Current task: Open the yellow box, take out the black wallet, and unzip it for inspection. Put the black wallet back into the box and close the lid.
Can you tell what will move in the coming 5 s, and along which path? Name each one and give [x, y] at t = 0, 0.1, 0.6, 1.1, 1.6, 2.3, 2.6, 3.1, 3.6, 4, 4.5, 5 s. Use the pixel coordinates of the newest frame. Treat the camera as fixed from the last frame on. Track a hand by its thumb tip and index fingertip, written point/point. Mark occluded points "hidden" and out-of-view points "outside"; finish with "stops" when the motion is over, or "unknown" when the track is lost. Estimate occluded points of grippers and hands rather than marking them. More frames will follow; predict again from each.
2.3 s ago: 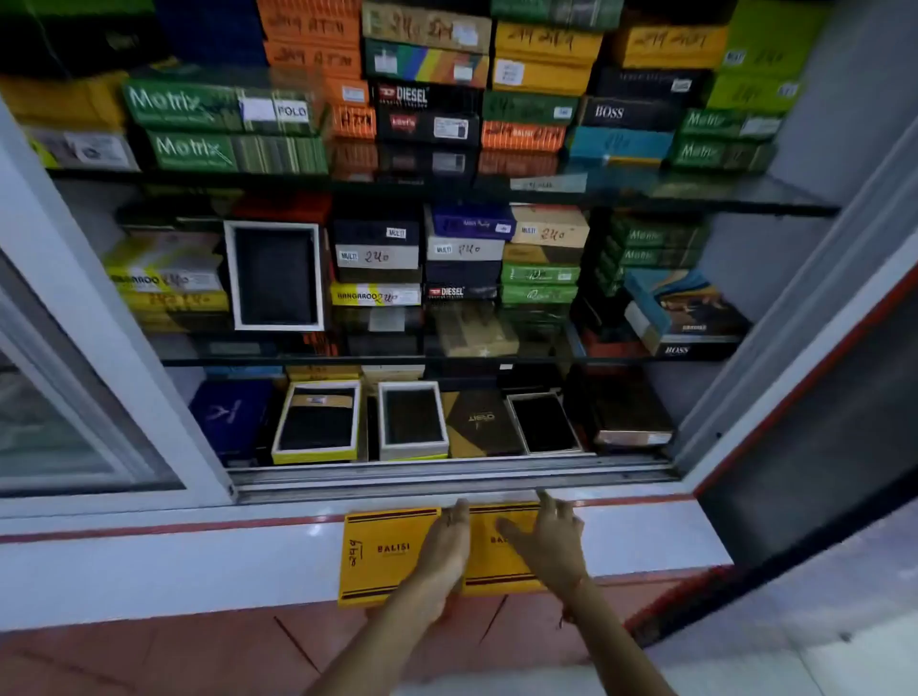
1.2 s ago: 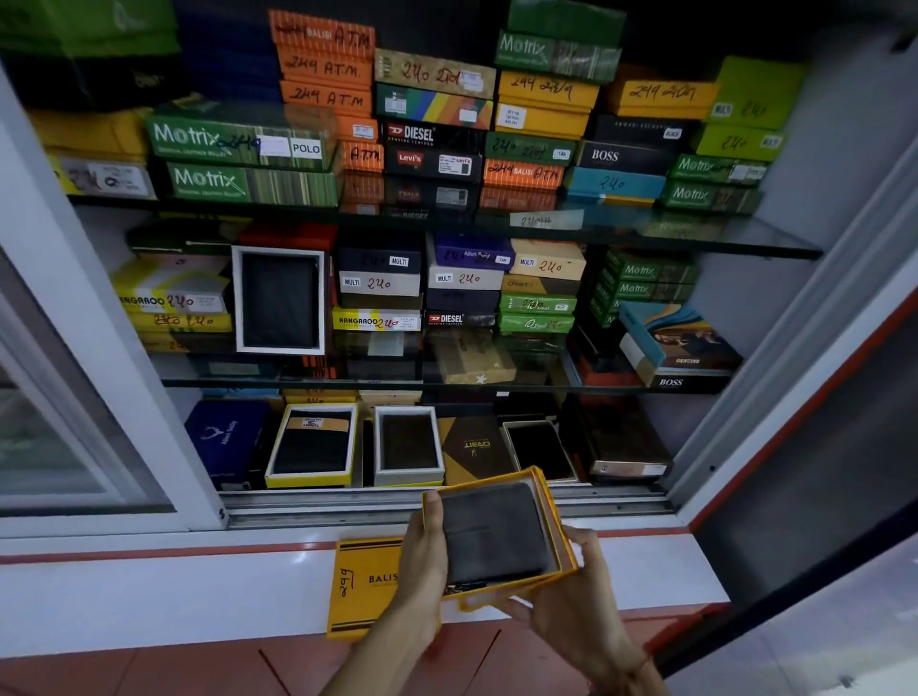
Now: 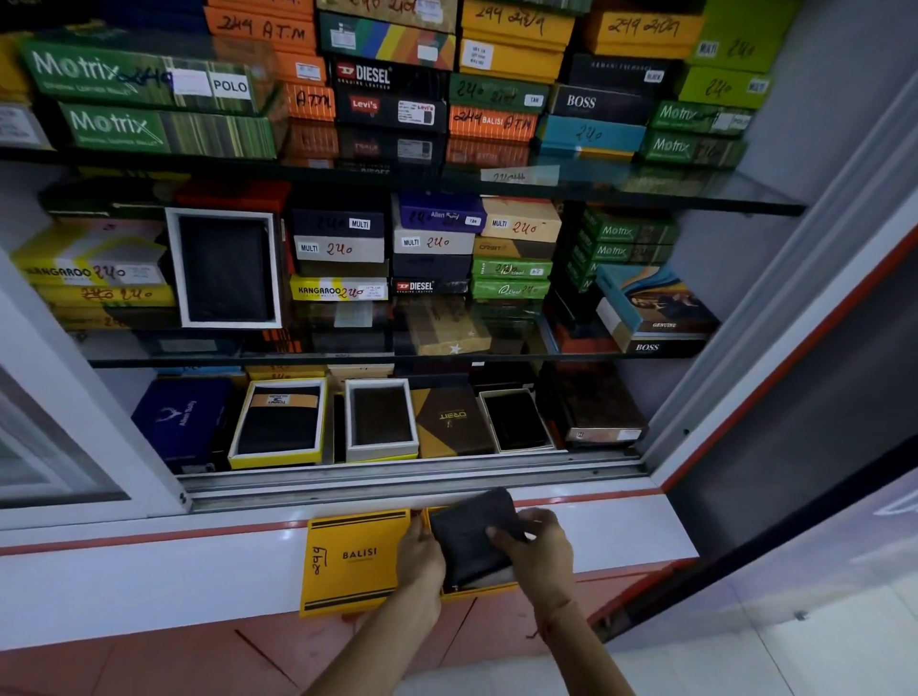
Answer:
black zip wallet: [476, 535] [480, 524] [470, 456] [421, 464] [414, 431] [439, 442] [464, 476] [478, 538] [467, 546] stops
yellow box tray: hidden hidden hidden hidden hidden hidden hidden hidden hidden hidden [271, 544] [300, 487]
yellow Balisi box lid: [357, 558] [357, 558] [357, 558] [357, 558] [357, 558] [357, 558] [357, 558] [357, 558] [357, 558] [344, 566] [304, 523] [344, 530]
left hand: [429, 528]/[433, 512] [437, 526]/[443, 509] [465, 512]/[446, 450] [428, 484]/[407, 466] [348, 468]/[419, 484] [422, 456]/[410, 450] [450, 490]/[443, 477] [465, 589]/[450, 533] [457, 578]/[443, 533] [287, 555]/[304, 577] [268, 504]/[320, 520] [239, 455]/[280, 476]
right hand: [491, 531]/[516, 521] [495, 514]/[518, 503] [526, 450]/[515, 451] [444, 488]/[441, 475] [434, 487]/[428, 488] [457, 444]/[450, 436] [482, 479]/[487, 469] [484, 584]/[495, 575] [475, 567]/[475, 544] [375, 555]/[392, 551] [276, 544]/[362, 477] [412, 457]/[367, 463]

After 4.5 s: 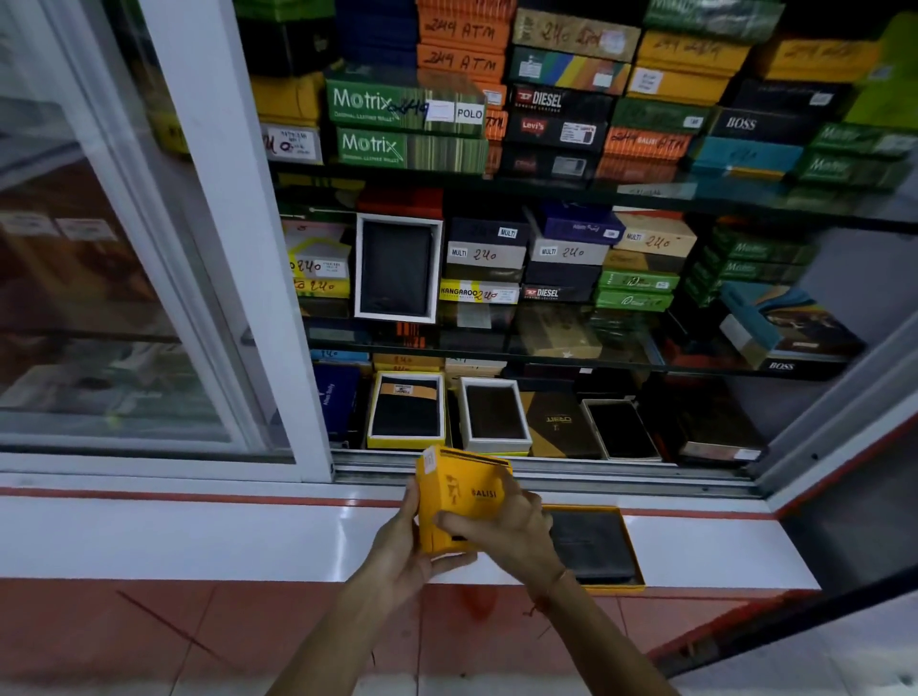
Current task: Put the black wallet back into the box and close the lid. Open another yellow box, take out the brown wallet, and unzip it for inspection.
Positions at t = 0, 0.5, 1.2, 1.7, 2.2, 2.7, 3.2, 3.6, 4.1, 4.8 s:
yellow box tray: [453, 511] [478, 464] [461, 536] [470, 551] [468, 557] stops
yellow Balisi box lid: [468, 498] [513, 507] hidden hidden hidden hidden hidden hidden hidden hidden
brown zip wallet: hidden [461, 463] [457, 531] [466, 547] [464, 552] [469, 546] [484, 468] [485, 439] [464, 436] [480, 434]
left hand: [415, 480]/[454, 502] [398, 433]/[424, 457] [411, 513]/[401, 517] [414, 536]/[422, 531] [435, 589]/[424, 517] [450, 594]/[439, 518] [470, 475]/[450, 479] [438, 454]/[440, 452] [412, 478]/[453, 453] [422, 451]/[427, 434]
right hand: [436, 515]/[494, 466] [554, 451]/[505, 453] [518, 527]/[509, 522] [498, 568]/[508, 569] [496, 560]/[502, 531] [495, 556]/[505, 528] [476, 499]/[493, 487] [551, 412]/[548, 408] [539, 431]/[541, 426] [545, 416]/[541, 422]

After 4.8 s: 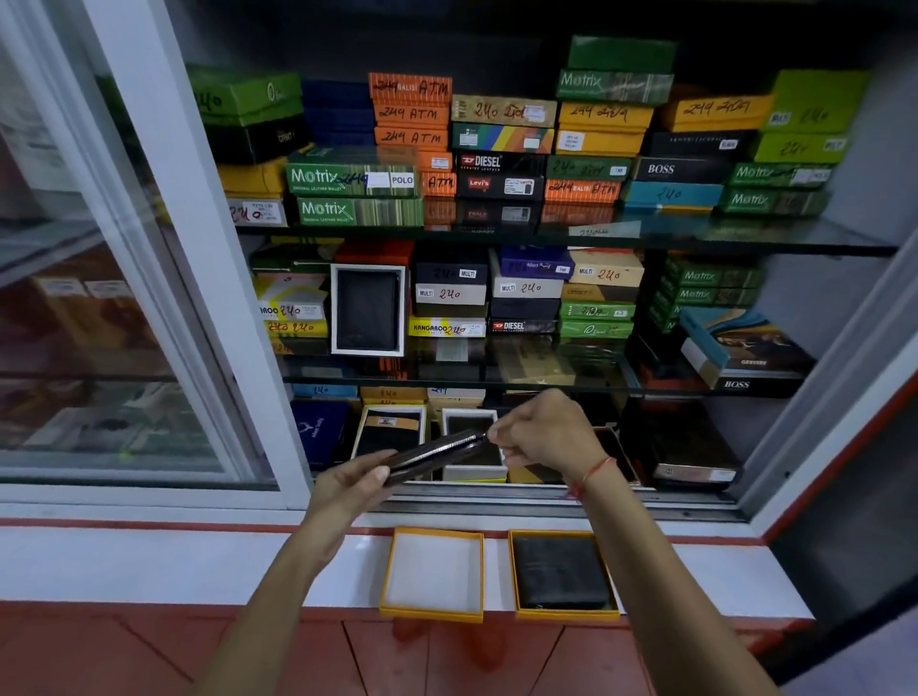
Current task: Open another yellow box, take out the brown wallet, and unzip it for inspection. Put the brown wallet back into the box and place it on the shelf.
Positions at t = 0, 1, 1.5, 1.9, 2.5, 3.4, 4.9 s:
yellow box tray: [562, 575] [562, 575] [562, 575] [562, 575] [562, 575] [562, 575] [569, 316]
black zip wallet: [561, 573] [561, 573] [561, 573] [561, 573] [561, 573] [561, 573] [569, 317]
yellow box tray: [435, 574] [435, 574] [432, 570] [442, 488] [467, 315] stops
brown zip wallet: [436, 453] [429, 547] [435, 568] [444, 488] [467, 315] stops
left hand: [386, 472]/[394, 457] [419, 579]/[418, 537] [399, 564]/[392, 557] [408, 497]/[399, 477] [427, 327]/[419, 312] [477, 452]/[473, 465] [541, 325]/[529, 314]
right hand: [492, 434]/[490, 440] [433, 568]/[438, 561] [467, 567]/[483, 556] [469, 497]/[499, 477] [489, 329]/[517, 310] [562, 429]/[565, 438] [588, 327]/[611, 317]

